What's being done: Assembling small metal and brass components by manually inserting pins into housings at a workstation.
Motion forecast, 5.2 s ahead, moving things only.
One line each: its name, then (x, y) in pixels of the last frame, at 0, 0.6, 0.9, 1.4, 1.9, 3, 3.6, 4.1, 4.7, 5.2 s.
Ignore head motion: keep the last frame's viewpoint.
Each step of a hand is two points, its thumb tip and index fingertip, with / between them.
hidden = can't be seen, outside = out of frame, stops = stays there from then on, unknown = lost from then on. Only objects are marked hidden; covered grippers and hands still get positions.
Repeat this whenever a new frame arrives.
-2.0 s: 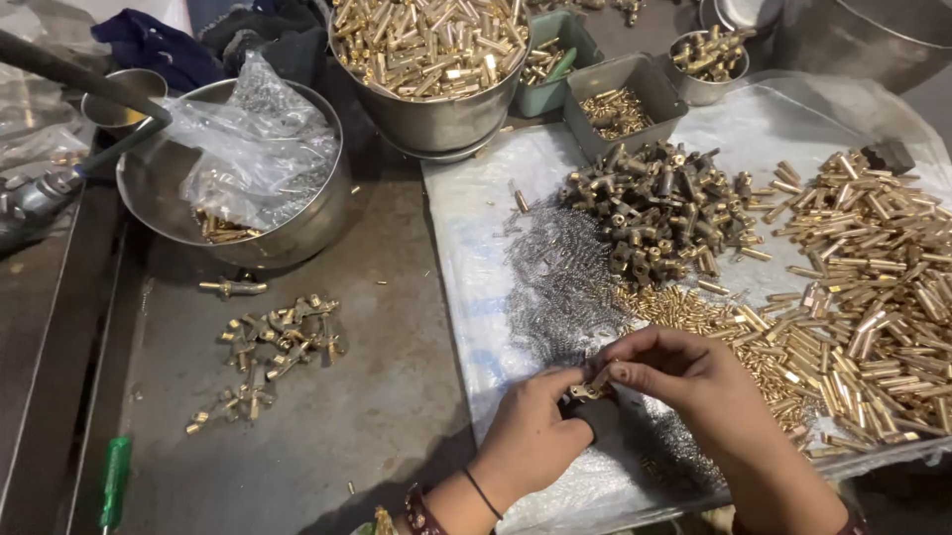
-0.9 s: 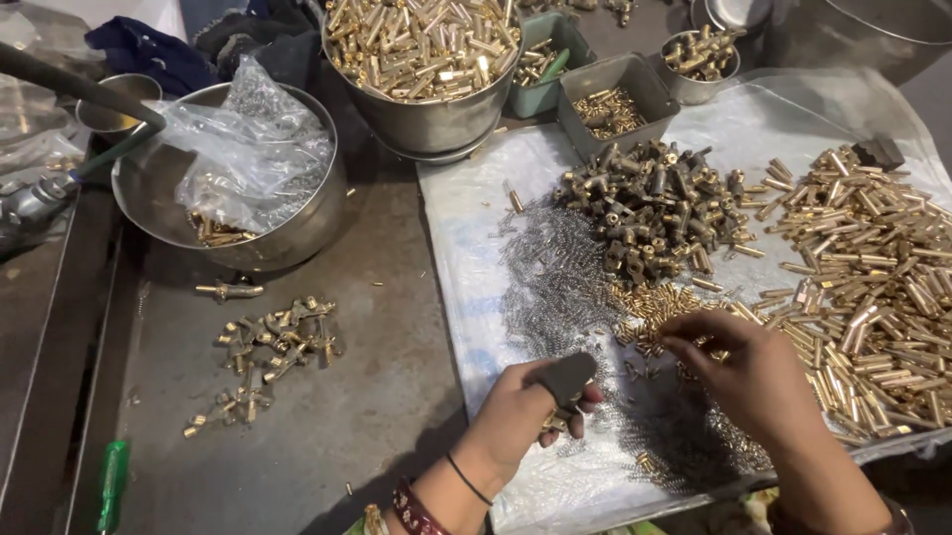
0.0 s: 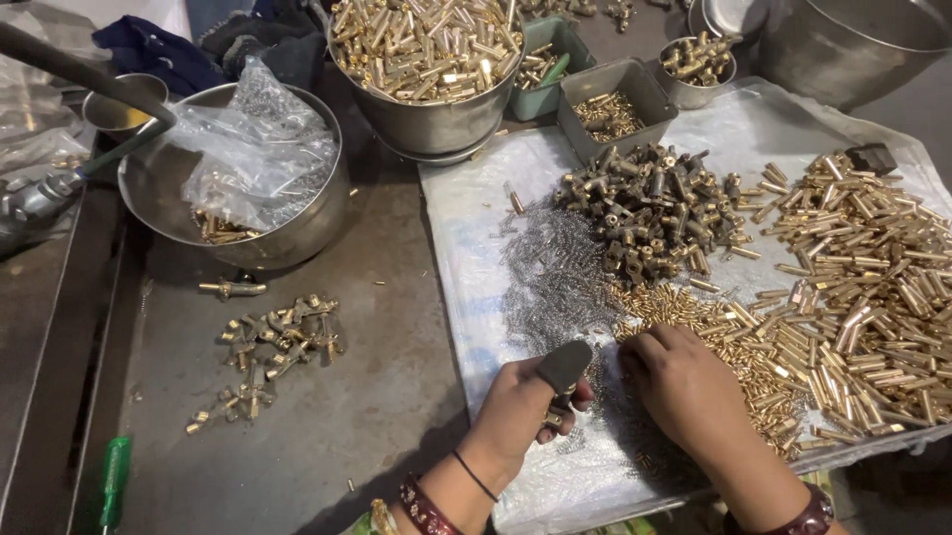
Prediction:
brass valve housing: hidden hidden hidden hidden hidden (685, 260) (555, 367) (496, 333) (514, 341) (572, 393)
left hand: (570, 360)/(582, 394) (549, 349)/(574, 383) (549, 355)/(573, 381) (550, 366)/(575, 381) (556, 352)/(582, 390) (563, 359)/(580, 396) (579, 393)/(577, 357) (522, 335)/(519, 325) (536, 350)/(541, 333) (581, 416)/(593, 386)
right hand: (631, 367)/(627, 348) (586, 400)/(589, 374) (582, 400)/(586, 377) (581, 398)/(583, 376) (615, 356)/(612, 340) (678, 272)/(675, 236) (707, 299)/(712, 284) (571, 425)/(553, 402) (571, 426)/(561, 402) (599, 388)/(599, 376)

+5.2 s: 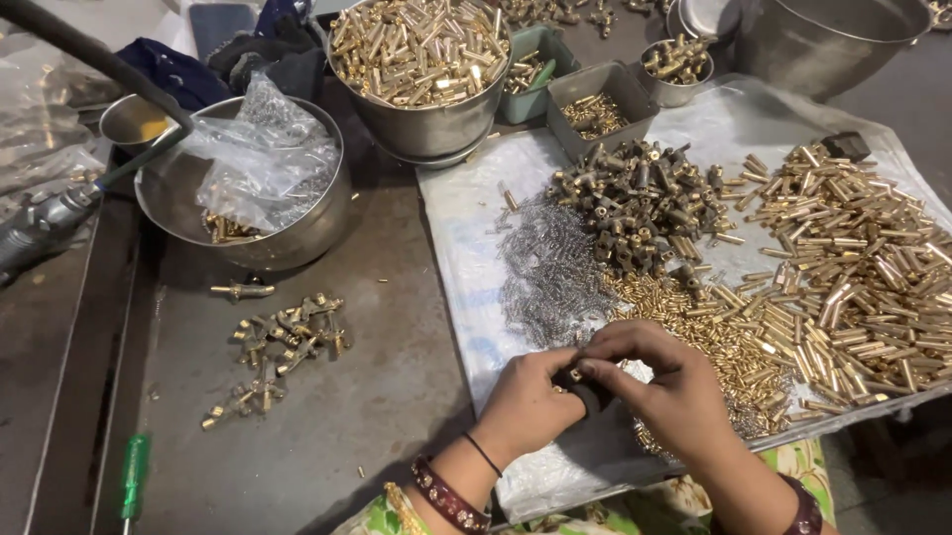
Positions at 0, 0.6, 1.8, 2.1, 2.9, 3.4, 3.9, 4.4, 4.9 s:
brass valve housing: (573, 374) (553, 356) (560, 355) (565, 363) (573, 382) (563, 400) (541, 398) (541, 389) (549, 404)
left hand: (583, 394)/(593, 368) (581, 363)/(579, 353) (581, 369)/(583, 355) (584, 376)/(581, 353) (580, 405)/(588, 385) (576, 366)/(595, 383) (555, 355)/(579, 360) (542, 333)/(567, 366) (557, 357)/(574, 378)
right hand: (598, 367)/(598, 356) (692, 284)/(706, 266) (691, 280)/(698, 270) (687, 280)/(699, 270) (606, 373)/(600, 355) (626, 356)/(621, 320) (641, 352)/(645, 339) (609, 362)/(599, 339) (578, 385)/(580, 368)

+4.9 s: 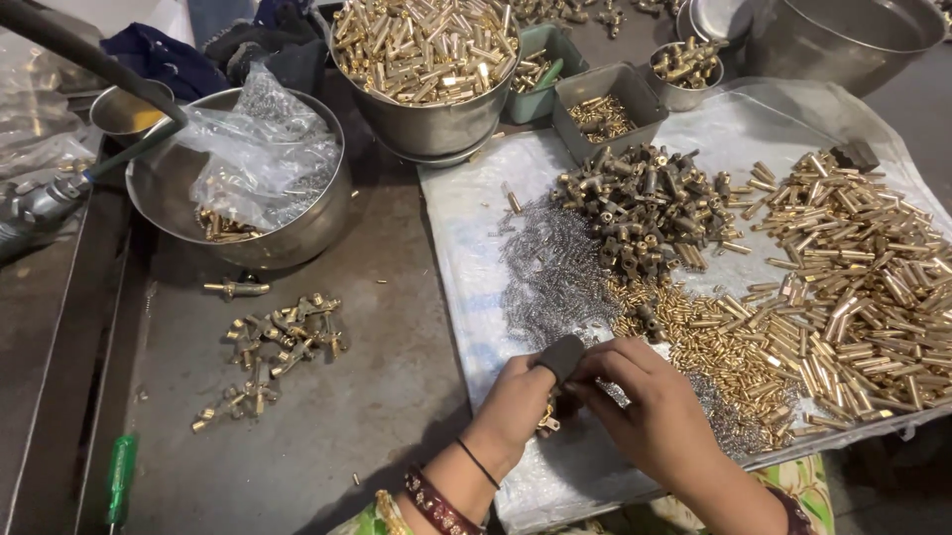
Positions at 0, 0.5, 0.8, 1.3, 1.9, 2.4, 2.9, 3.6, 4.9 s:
brass valve housing: (550, 410) (550, 410) (550, 410) (556, 429) hidden hidden hidden hidden hidden
brass valve housing: (649, 321) (649, 321) (649, 321) (656, 320) (560, 360) (577, 393) (564, 356) hidden hidden
left hand: (559, 362)/(577, 384) (557, 368)/(581, 386) (559, 366)/(579, 386) (576, 386)/(597, 397) (585, 373)/(590, 355) (588, 410)/(603, 371) (566, 379)/(580, 345) (552, 375)/(572, 342) (597, 391)/(607, 412)
right hand: (582, 393)/(584, 375) (585, 394)/(588, 378) (581, 397)/(588, 381) (664, 320)/(676, 308) (634, 387)/(642, 373) (603, 389)/(603, 371) (626, 381)/(615, 354) (698, 336)/(700, 315) (616, 397)/(611, 370)

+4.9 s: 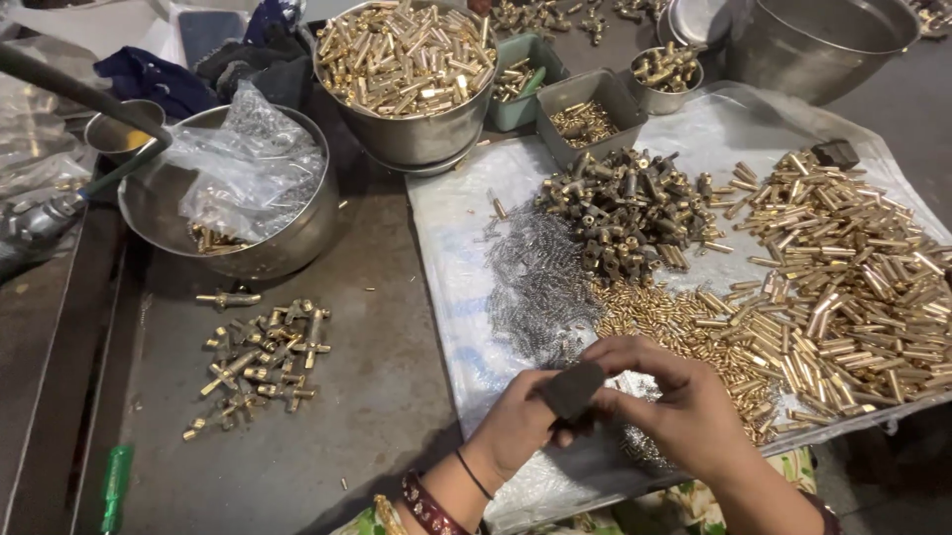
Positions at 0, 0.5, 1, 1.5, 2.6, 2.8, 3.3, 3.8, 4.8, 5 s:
brass valve housing: (574, 422) (570, 415) (569, 411) (554, 393) (559, 397) (560, 400) (563, 402) (551, 413) hidden hidden
brass valve housing: hidden hidden hidden hidden hidden hidden hidden (602, 324) (563, 364) (570, 376)
left hand: (583, 394)/(593, 415) (570, 388)/(589, 405) (580, 384)/(588, 410) (557, 352)/(574, 389) (553, 361)/(569, 391) (554, 364)/(575, 391) (555, 358)/(575, 385) (565, 364)/(577, 339) (567, 405)/(559, 350) (562, 404)/(569, 356)
right hand: (601, 400)/(596, 373) (619, 376)/(615, 359) (605, 382)/(606, 362) (624, 376)/(611, 356) (576, 402)/(573, 380) (578, 402)/(574, 380) (627, 319)/(625, 304) (654, 286)/(647, 262) (601, 368)/(590, 340) (600, 378)/(584, 360)

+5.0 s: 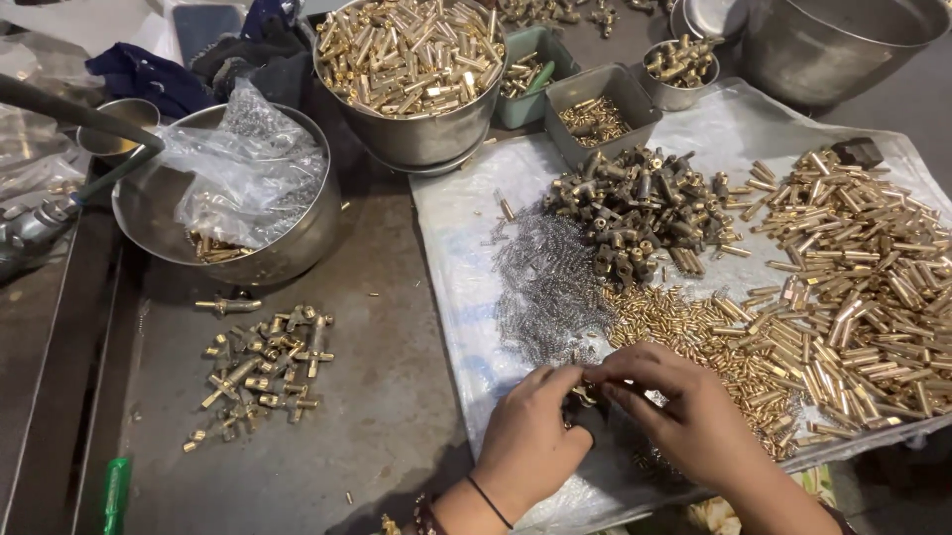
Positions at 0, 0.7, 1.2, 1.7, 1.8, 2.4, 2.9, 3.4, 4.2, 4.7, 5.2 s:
brass valve housing: (582, 394) (584, 385) (574, 385) (571, 387) (577, 387) (573, 388) (574, 387) (572, 381) (592, 406) (604, 414) (584, 453)
left hand: (573, 425)/(580, 372) (591, 412)/(594, 381) (593, 411)/(586, 398) (595, 409)/(607, 391) (595, 408)/(605, 392) (601, 407)/(605, 393) (599, 408)/(603, 389) (572, 420)/(595, 378) (596, 432)/(606, 397) (596, 447)/(617, 420) (605, 418)/(613, 440)
right hand: (613, 396)/(596, 377) (725, 292)/(736, 274) (716, 305)/(730, 295) (716, 300)/(734, 295) (724, 308)/(732, 300) (698, 318)/(699, 301) (715, 307)/(717, 295) (629, 377)/(622, 347) (637, 393)/(629, 383) (641, 392)/(632, 388) (630, 424)/(619, 397)

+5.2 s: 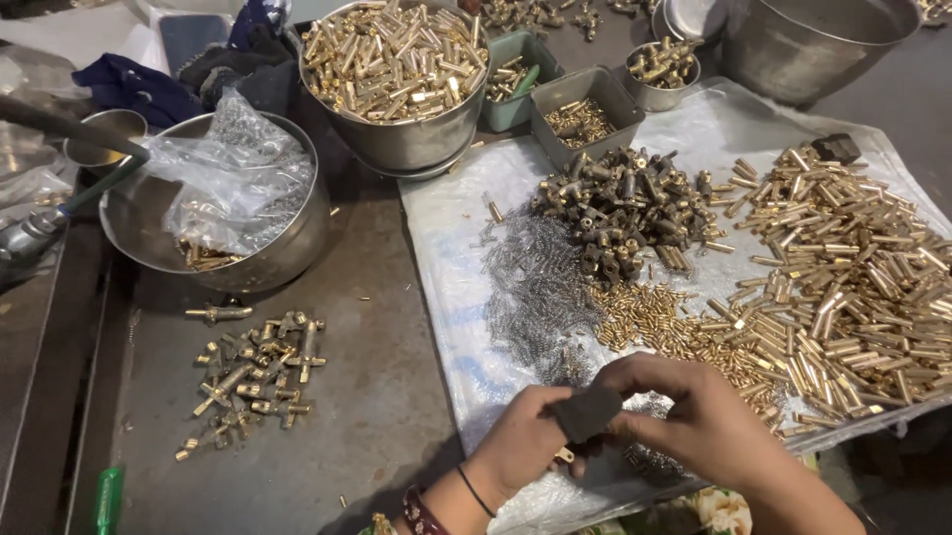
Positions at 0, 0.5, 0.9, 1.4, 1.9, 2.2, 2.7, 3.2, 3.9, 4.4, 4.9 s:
brass valve housing: (574, 446) (551, 420) (550, 417) (549, 414) (554, 420) (556, 426) (544, 423) (547, 422) hidden hidden hidden
brass valve housing: hidden hidden hidden hidden hidden hidden hidden (643, 279) (534, 362) (537, 357) (563, 375)
left hand: (594, 411)/(602, 433) (565, 377)/(582, 405) (556, 367)/(577, 402) (543, 355)/(568, 389) (550, 367)/(574, 398) (554, 388)/(577, 399) (550, 368)/(563, 399) (560, 370)/(576, 393) (561, 374)/(568, 348) (550, 373)/(566, 353) (580, 381)/(590, 369)
right hand: (617, 416)/(606, 390) (631, 395)/(625, 373) (621, 391)/(617, 373) (586, 405)/(589, 385) (583, 414)/(582, 391) (581, 420)/(582, 398) (631, 274)/(638, 261) (625, 286)/(642, 265) (633, 385)/(632, 363) (609, 366)/(600, 353) (611, 366)/(612, 348)

